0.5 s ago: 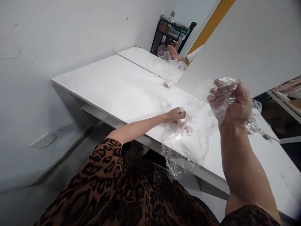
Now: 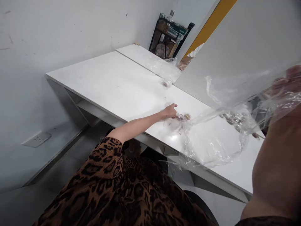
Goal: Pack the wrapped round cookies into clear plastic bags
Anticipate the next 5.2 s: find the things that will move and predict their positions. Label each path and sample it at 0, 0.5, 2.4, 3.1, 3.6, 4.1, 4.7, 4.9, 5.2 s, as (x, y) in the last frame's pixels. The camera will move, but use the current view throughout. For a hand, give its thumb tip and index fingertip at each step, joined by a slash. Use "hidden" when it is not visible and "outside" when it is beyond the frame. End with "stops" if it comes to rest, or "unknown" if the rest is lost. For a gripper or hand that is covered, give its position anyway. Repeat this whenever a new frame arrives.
clear plastic bag: (210, 126) (227, 125) (103, 52) stops
clear plastic bag: (166, 82) (166, 82) (168, 86) (187, 102) (206, 112) (202, 111) (195, 111) (190, 113) (199, 118)
left hand: (176, 114)/(177, 106) (199, 104)/(195, 89) (145, 82)/(150, 76) (183, 96)/(177, 95) (182, 93)/(181, 103) (180, 103)/(179, 99) (183, 104)/(176, 103) (184, 107)/(177, 106) (185, 119)/(184, 115)

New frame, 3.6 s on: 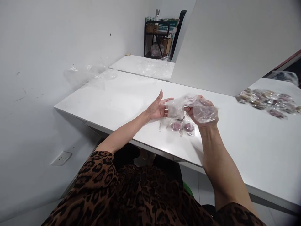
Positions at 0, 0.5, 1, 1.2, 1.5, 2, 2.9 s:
clear plastic bag: (190, 109) (188, 109) (179, 111) (173, 114) (185, 118) (166, 101) hidden
left hand: (169, 92)/(176, 101) (170, 102)/(171, 98) (174, 103)/(169, 103) (176, 106)/(171, 106) (179, 119)/(179, 114) (162, 90)/(167, 98) unknown
right hand: (201, 97)/(198, 100) (203, 99)/(199, 100) (196, 97)/(196, 95) (178, 108)/(181, 105) (203, 94)/(204, 102) (187, 103)/(190, 96) (179, 101)/(174, 107)

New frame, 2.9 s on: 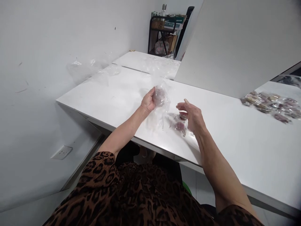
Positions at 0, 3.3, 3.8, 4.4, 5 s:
clear plastic bag: hidden hidden (192, 36) (93, 58) (93, 58)
wrapped purple cookie: (180, 126) (180, 126) (180, 126) (180, 126) (190, 129)

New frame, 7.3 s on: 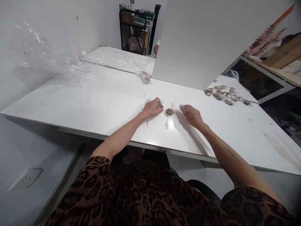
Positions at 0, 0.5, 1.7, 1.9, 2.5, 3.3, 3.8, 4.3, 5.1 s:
wrapped yellow cookie: (183, 109) (167, 109) (221, 94) hidden hidden hidden hidden hidden hidden
wrapped pink cookie: (160, 105) (159, 103) (162, 107) (160, 105) (168, 116) (213, 107) hidden hidden hidden
wrapped brown cookie: hidden hidden hidden hidden (165, 121) (214, 108) hidden hidden hidden
left hand: (162, 109)/(160, 104) (160, 107)/(158, 102) (167, 110)/(164, 105) (167, 108)/(163, 104) (173, 105)/(170, 111) (175, 114)/(173, 114) (171, 116)/(172, 114) (172, 115)/(171, 115) (173, 120)/(173, 120)
right hand: (181, 108)/(181, 110) (163, 113)/(168, 110) (218, 86)/(223, 90) (217, 85)/(221, 88) (164, 115)/(166, 108) (214, 105)/(218, 104) (220, 86)/(224, 85) unknown

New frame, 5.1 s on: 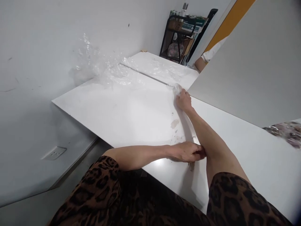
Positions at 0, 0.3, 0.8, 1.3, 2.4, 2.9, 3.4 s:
clear plastic bag: (178, 90) (194, 102) (193, 131) (203, 141) (208, 137) (233, 118) (297, 125)
wrapped dark brown cookie: hidden hidden hidden hidden hidden (221, 146) outside
wrapped tan cookie: hidden hidden hidden hidden hidden (245, 141) outside
left hand: (205, 160)/(205, 160) (199, 134)/(197, 135) (199, 125)/(197, 127) (201, 129)/(205, 130) (198, 117)/(205, 114) (207, 93)/(219, 89) (243, 87)/(228, 99)
right hand: (176, 96)/(180, 92) (200, 102)/(202, 105) (200, 134)/(212, 123) (230, 129)/(227, 133) (224, 132)/(223, 133) (248, 130)/(242, 128) (288, 139)/(287, 136)

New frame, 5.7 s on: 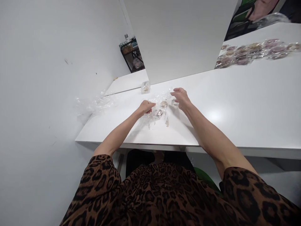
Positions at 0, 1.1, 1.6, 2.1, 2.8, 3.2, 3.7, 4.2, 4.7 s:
clear plastic bag: (160, 107) (146, 95) (135, 78) (124, 66) (258, 56) (126, 89) (98, 96) (99, 102) (96, 105)
clear plastic bag: (145, 88) (145, 88) (145, 88) (145, 88) (145, 88) (145, 88) (146, 90) (148, 86) (146, 101)
left hand: (157, 102)/(154, 106) (140, 64)/(146, 58) (110, 34)/(121, 14) (122, 66)/(131, 62) (141, 106)/(141, 104) (151, 112)/(150, 103) (110, 96)/(107, 96) (115, 100)/(109, 98) (142, 97)/(146, 100)
right hand: (171, 94)/(173, 90) (175, 95)/(177, 91) (156, 99)/(164, 83) (170, 77)/(176, 84) (280, 50)/(291, 58) (145, 109)/(148, 108) (144, 94)/(147, 87) (147, 89)/(148, 86) (142, 105)/(146, 97)

